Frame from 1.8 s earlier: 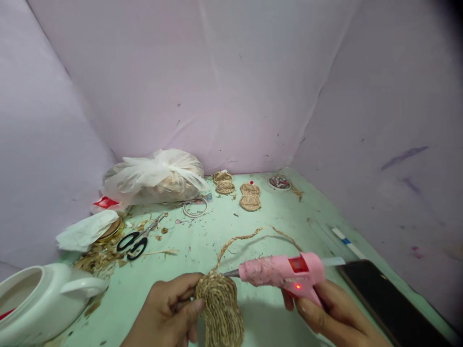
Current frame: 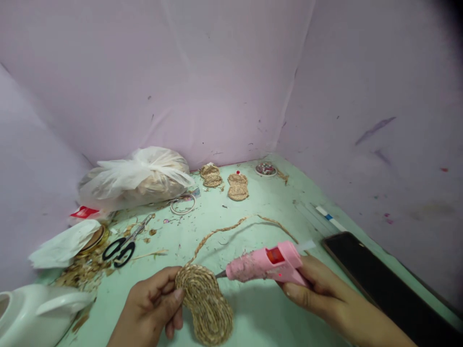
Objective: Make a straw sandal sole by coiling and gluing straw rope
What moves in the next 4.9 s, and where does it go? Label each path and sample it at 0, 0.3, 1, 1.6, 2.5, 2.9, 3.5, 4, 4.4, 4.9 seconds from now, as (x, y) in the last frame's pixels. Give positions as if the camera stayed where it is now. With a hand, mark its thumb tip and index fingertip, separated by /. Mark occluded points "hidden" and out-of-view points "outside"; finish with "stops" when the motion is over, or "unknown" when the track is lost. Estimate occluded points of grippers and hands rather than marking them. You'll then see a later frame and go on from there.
pink hot glue gun: (271, 265) (277, 259) (283, 205) (287, 207) stops
coiled straw sole with rope tail: (206, 304) (207, 301) (206, 303) (204, 306) (202, 302) (202, 300) (206, 300) (210, 301) (218, 312) (220, 317)
left hand: (189, 286)/(194, 281) (190, 285)/(194, 280) (188, 289)/(195, 285) (190, 294)/(195, 305) (190, 288)/(194, 295) (188, 286)/(194, 289) (190, 282)/(191, 284) (192, 278)/(192, 282) (192, 295)/(185, 309) (208, 319)/(209, 271)
right hand: (281, 288)/(275, 292) (290, 280)/(283, 284) (269, 209)/(265, 206) (211, 250)/(192, 242) (217, 254)/(205, 261) (219, 258)/(204, 264) (225, 270)/(211, 274) (224, 275)/(208, 278) (227, 284)/(215, 284) (228, 286)/(217, 286)

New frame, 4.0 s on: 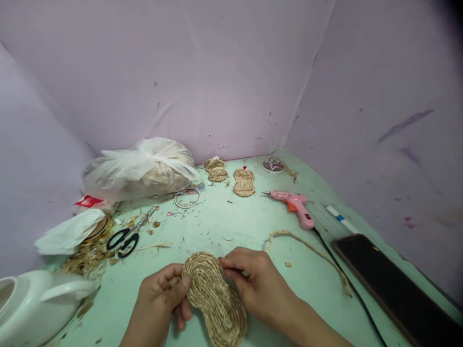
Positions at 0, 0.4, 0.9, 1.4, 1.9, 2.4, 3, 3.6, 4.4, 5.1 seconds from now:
coiled straw sole with rope tail: (215, 298) (222, 308) (224, 313) (229, 312) (220, 308) (218, 308) (224, 308) (215, 308) (187, 301) (195, 276)
left hand: (196, 273)/(196, 277) (196, 290)/(188, 302) (211, 314)/(213, 267) (212, 314)/(211, 271) (195, 292)/(194, 255) (194, 295)/(191, 276) (180, 283)/(182, 298) (163, 291)/(164, 302) (159, 300)/(168, 299) (182, 309)/(190, 307)
right hand: (230, 272)/(213, 274) (231, 280)/(220, 280) (232, 282)/(221, 282) (238, 277)/(223, 273) (225, 308)/(218, 279) (235, 272)/(225, 268) outside/(245, 308) (267, 259)/(261, 251) (241, 320)/(234, 316) (205, 294)/(204, 267)

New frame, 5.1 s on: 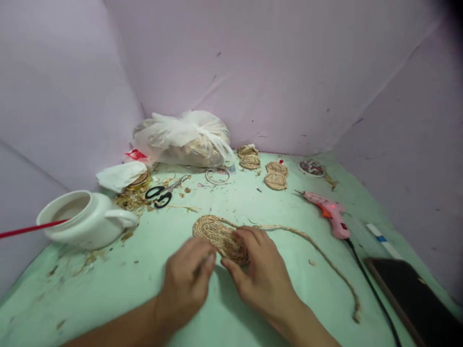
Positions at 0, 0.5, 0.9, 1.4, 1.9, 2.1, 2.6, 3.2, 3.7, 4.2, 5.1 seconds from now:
coiled straw sole with rope tail: (223, 238) (221, 256) (230, 254) (233, 249) (234, 247) (233, 247) (233, 256) (230, 254) (228, 253) (234, 252) (232, 254)
left hand: (210, 258)/(217, 260) (217, 267)/(224, 264) (229, 269)/(231, 265) (229, 261)/(231, 268) (232, 263)/(234, 267) (229, 264)/(235, 267) (226, 256)/(231, 259) (241, 294)/(239, 271) (237, 290)/(238, 269) (227, 290)/(241, 276) (207, 292)/(198, 293)
right hand: (230, 255)/(233, 234) (234, 269)/(228, 259) (237, 266)/(231, 267) (236, 264)/(227, 260) (235, 265)/(228, 260) (238, 264)/(230, 260) (282, 229)/(272, 224) (296, 253)/(279, 253) (320, 330)/(284, 282) (255, 343)/(241, 346) (269, 251)/(265, 244)

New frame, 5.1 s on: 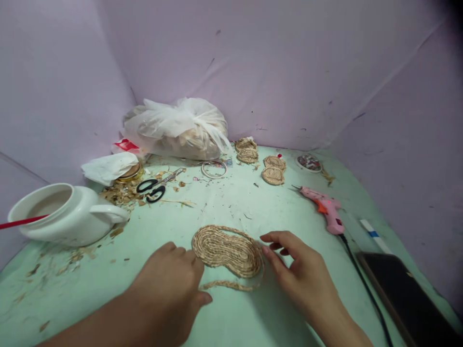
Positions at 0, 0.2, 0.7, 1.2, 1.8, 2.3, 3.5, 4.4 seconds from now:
left hand: (200, 289)/(191, 290) (207, 265)/(207, 273) (230, 274)/(241, 265) (228, 268)/(243, 252) (230, 263)/(243, 243) (203, 322)/(200, 316) (233, 283)/(229, 286) (199, 271)/(208, 279)
right hand: (265, 247)/(261, 241) (260, 243)/(255, 240) (266, 251)/(255, 246) (272, 256)/(251, 245) (258, 273)/(252, 251) (245, 273)/(245, 256) (254, 282)/(248, 251) (262, 275)/(249, 259)

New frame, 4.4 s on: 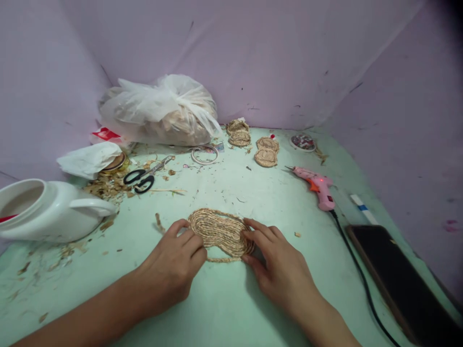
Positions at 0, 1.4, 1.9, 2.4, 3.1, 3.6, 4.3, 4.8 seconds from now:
left hand: (192, 256)/(202, 263) (189, 212)/(198, 215) (195, 213)/(199, 211) (183, 214)/(189, 213) (182, 213)/(185, 213) (191, 208)/(190, 196) (189, 208)/(188, 199) (200, 224)/(195, 224)
right hand: (255, 254)/(242, 241) (252, 252)/(237, 230) (249, 253)/(249, 222) (249, 259)/(246, 227) (260, 248)/(253, 224) (261, 233)/(253, 221) (260, 235)/(254, 224) (258, 238)/(250, 226)

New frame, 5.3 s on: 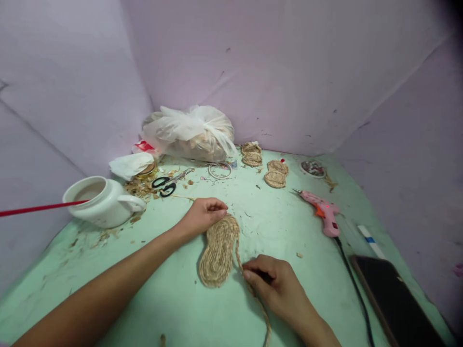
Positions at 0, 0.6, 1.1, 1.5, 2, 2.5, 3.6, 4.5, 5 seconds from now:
coiled straw sole with rope tail: (219, 250) (217, 243) (217, 243) (217, 243) (218, 241) (215, 243) (251, 231) (255, 213) (278, 222)
black-handled scissors: (170, 182) (170, 182) (170, 182) (170, 182) (169, 180) (170, 178) (235, 211) (231, 199) (228, 208)
left hand: (225, 216)/(224, 216) (202, 211)/(205, 214) (207, 213)/(208, 214) (179, 192)/(181, 191) (170, 188)/(170, 185) (171, 187)/(169, 184) (237, 228)/(232, 220) (239, 218)/(229, 208) (234, 217)/(225, 214)
right hand: (247, 271)/(243, 274) (254, 260)/(248, 262) (259, 256)/(252, 254) (244, 246)/(244, 244) (223, 249)/(230, 241) (221, 256)/(226, 243) (259, 225)/(251, 214) (252, 219)/(248, 207) (276, 225)/(270, 216)

